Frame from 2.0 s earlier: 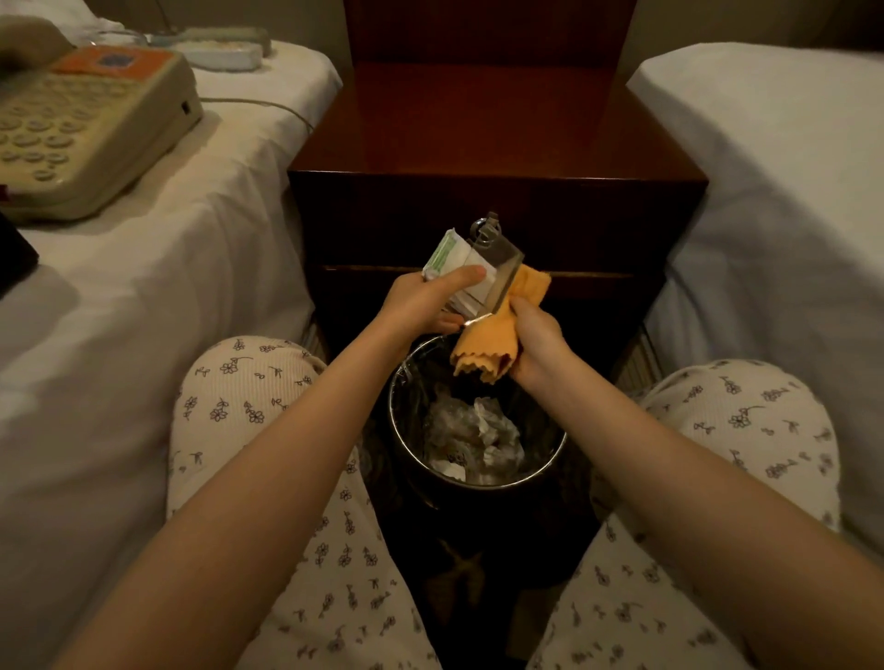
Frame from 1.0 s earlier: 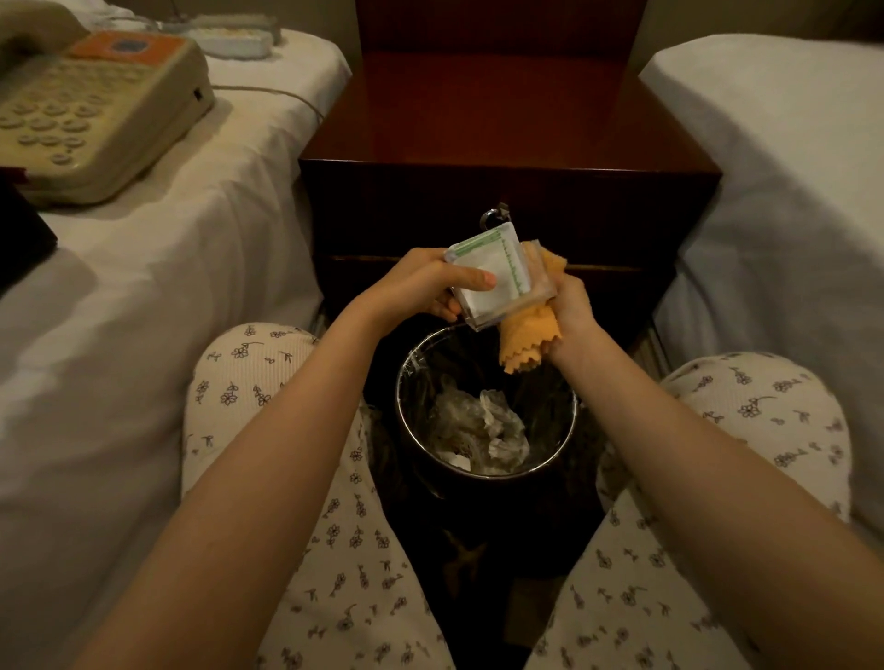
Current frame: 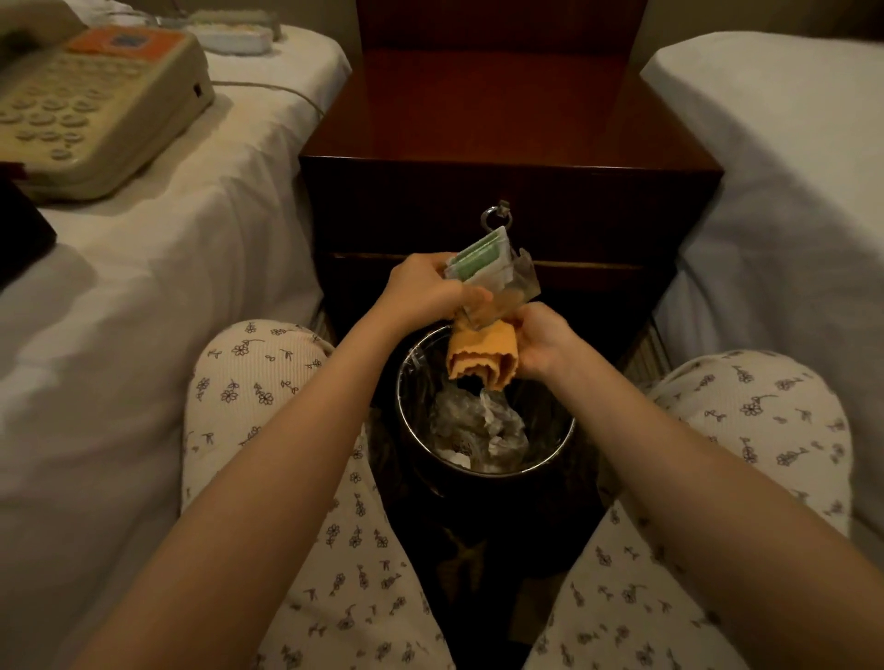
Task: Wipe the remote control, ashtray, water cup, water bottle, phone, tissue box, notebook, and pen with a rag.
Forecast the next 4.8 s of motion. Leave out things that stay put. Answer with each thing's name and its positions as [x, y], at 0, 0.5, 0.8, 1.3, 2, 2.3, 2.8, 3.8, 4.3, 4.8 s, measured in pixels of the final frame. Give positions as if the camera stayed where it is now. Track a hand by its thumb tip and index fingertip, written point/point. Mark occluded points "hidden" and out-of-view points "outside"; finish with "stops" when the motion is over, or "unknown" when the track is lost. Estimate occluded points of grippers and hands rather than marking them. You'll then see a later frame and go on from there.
orange rag: [486, 343] [497, 343] [495, 334] [512, 333] [519, 335] [520, 335] [507, 314] [472, 187] [395, 71] [329, 19]
clear holder with green tea packets: [492, 278] [482, 306] [488, 297] [487, 319] [488, 319] [489, 323] [465, 295] [396, 161] [334, 36] outside
left hand: [490, 290]/[476, 262] [463, 325]/[483, 270] [493, 320]/[446, 240] [480, 348]/[493, 269] [477, 333]/[486, 288] [479, 330]/[498, 318] [464, 312]/[474, 293] [365, 153]/[405, 139] [310, 74]/[289, 42] outside
right hand: [494, 302]/[473, 308] [497, 266]/[468, 293] [504, 268]/[483, 276] [501, 297]/[488, 301] [507, 297]/[498, 305] [508, 291]/[494, 295] [501, 277]/[511, 269] [429, 142]/[419, 129] [359, 15]/[346, 0] outside

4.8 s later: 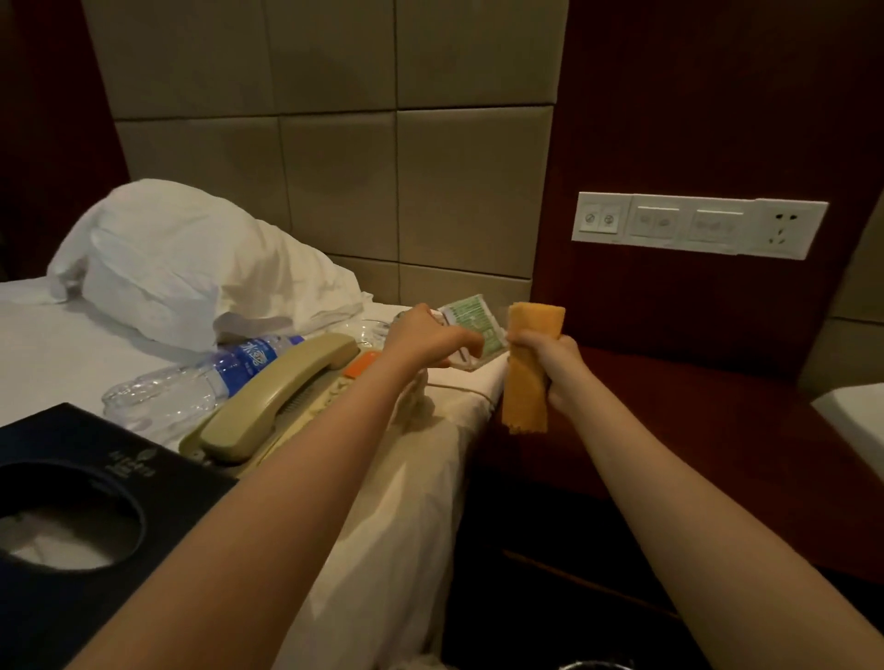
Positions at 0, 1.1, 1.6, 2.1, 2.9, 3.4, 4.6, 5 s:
orange rag: [528, 367] [462, 360] [469, 356] [553, 329] [700, 635] [617, 639] [640, 645] [648, 663]
clear holder with green tea packets: [470, 332] [420, 340] stops
clear glass ashtray: [362, 332] hidden hidden [523, 290] [607, 557] outside outside outside
left hand: [478, 345]/[449, 322] [383, 335]/[369, 323] [368, 311]/[374, 304] [508, 279]/[520, 276] [586, 500]/[648, 546] [595, 601]/[668, 659] [620, 648]/outside [592, 607]/[633, 666]
right hand: [503, 334]/[520, 339] [450, 336]/[464, 339] [452, 331]/[469, 336] [538, 274]/[551, 305] [663, 570]/[658, 568] [605, 645]/[602, 615] [632, 651]/[627, 626] outside/[613, 636]

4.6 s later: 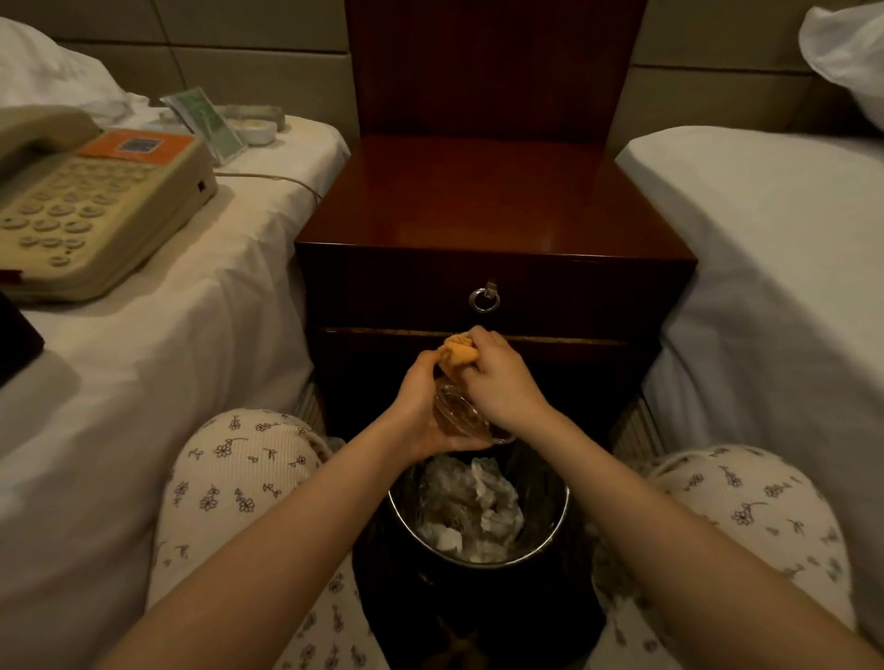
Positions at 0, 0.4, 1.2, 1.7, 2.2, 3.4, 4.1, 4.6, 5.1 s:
orange rag: [460, 354] [461, 358] [458, 359] [465, 353] [512, 390] [511, 411] [495, 426] [494, 429] [487, 340]
clear glass ashtray: [463, 406] [454, 396] [463, 405] [463, 408] [464, 353] [463, 380] [467, 370] [457, 361] [439, 375]
left hand: [441, 356]/[483, 379] [419, 336]/[461, 375] [451, 382]/[459, 362] [462, 380]/[470, 369] [450, 348]/[454, 351] [437, 357]/[452, 364] [474, 389]/[492, 370] [415, 335]/[441, 348] [391, 339]/[432, 354]
right hand: [453, 358]/[450, 345] [437, 383]/[435, 351] [457, 357]/[441, 345] [465, 362]/[453, 342] [509, 342]/[509, 334] [503, 379]/[495, 375] [487, 341]/[459, 367] [467, 356]/[459, 373] [483, 322]/[481, 320]

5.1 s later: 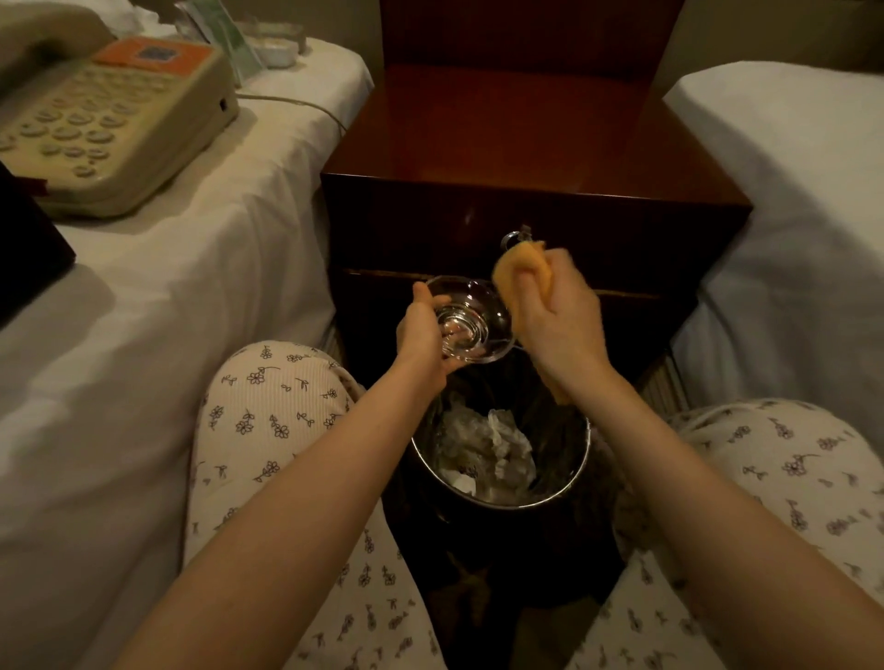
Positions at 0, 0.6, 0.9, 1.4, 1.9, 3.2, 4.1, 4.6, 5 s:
orange rag: [522, 283] [497, 310] [510, 341] [518, 323] [475, 364] [356, 63] [204, 12] outside [143, 4]
clear glass ashtray: [467, 321] [489, 354] [489, 354] [490, 343] [468, 318] outside [128, 46] [134, 36] [134, 36]
left hand: [419, 281]/[460, 299] [461, 307]/[497, 325] [451, 303]/[484, 323] [452, 295]/[482, 312] [429, 288]/[461, 303] outside [59, 14]/[71, 31] outside outside
right hand: [520, 264]/[516, 263] [508, 320]/[508, 286] [517, 347]/[530, 315] [515, 332]/[534, 304] [469, 367]/[470, 340] outside/[346, 15] outside outside outside

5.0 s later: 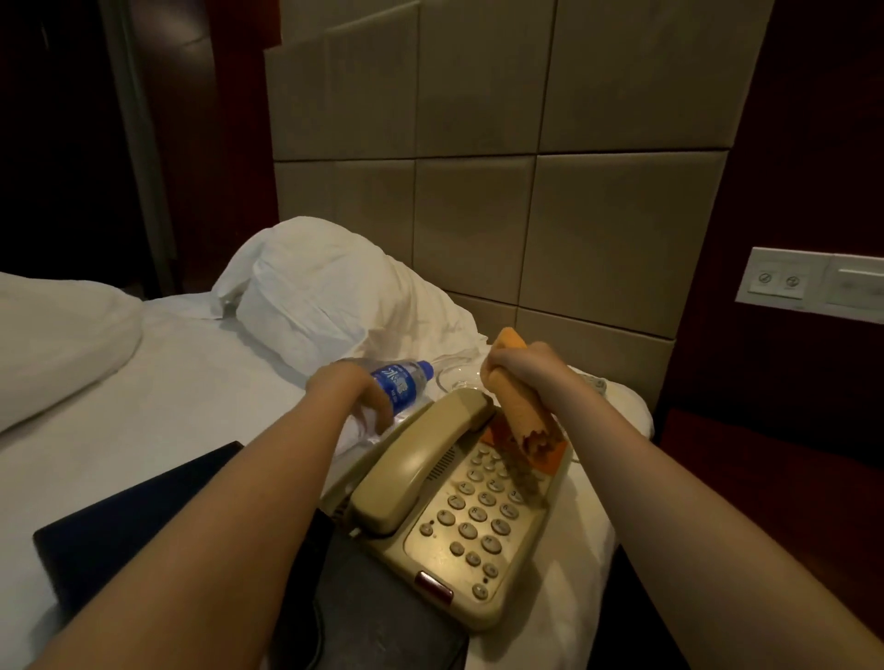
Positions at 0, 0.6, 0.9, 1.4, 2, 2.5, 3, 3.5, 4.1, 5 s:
orange rag: [522, 395] [636, 418] [861, 584] outside outside outside outside outside outside outside
water bottle with blue label: [370, 402] [591, 398] [846, 597] outside outside outside outside outside outside outside
left hand: [395, 442]/[367, 401] [629, 399]/[586, 361] [838, 573]/[768, 505] outside outside outside outside outside outside outside
right hand: [484, 355]/[513, 355] [666, 341]/[630, 352] [870, 438]/[813, 439] outside outside outside outside outside outside outside

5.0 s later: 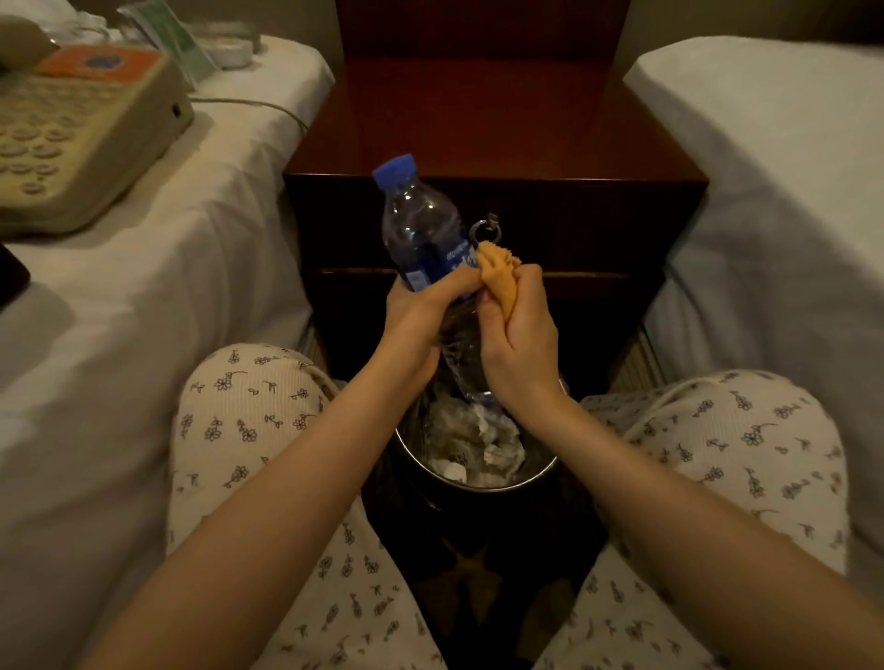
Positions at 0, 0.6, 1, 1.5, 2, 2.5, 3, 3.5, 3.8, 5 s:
orange rag: [499, 279] [543, 369] [500, 368] [517, 343] [497, 362] [500, 373] [489, 306] [289, 161] [90, 75] outside
water bottle with blue label: [445, 287] [478, 300] [431, 250] [494, 277] [488, 274] [410, 255] [383, 233] [195, 47] outside outside
left hand: [478, 274]/[462, 262] [508, 308]/[505, 280] [464, 238]/[443, 213] [531, 309]/[484, 233] [531, 313]/[486, 244] [431, 250]/[429, 224] [375, 129]/[387, 159] outside outside outside
right hand: [482, 291]/[488, 285] [481, 291]/[461, 308] [502, 326]/[496, 324] [443, 335]/[441, 351] [519, 294]/[506, 304] [503, 323]/[494, 332] [422, 209]/[410, 225] outside/[202, 0] outside outside

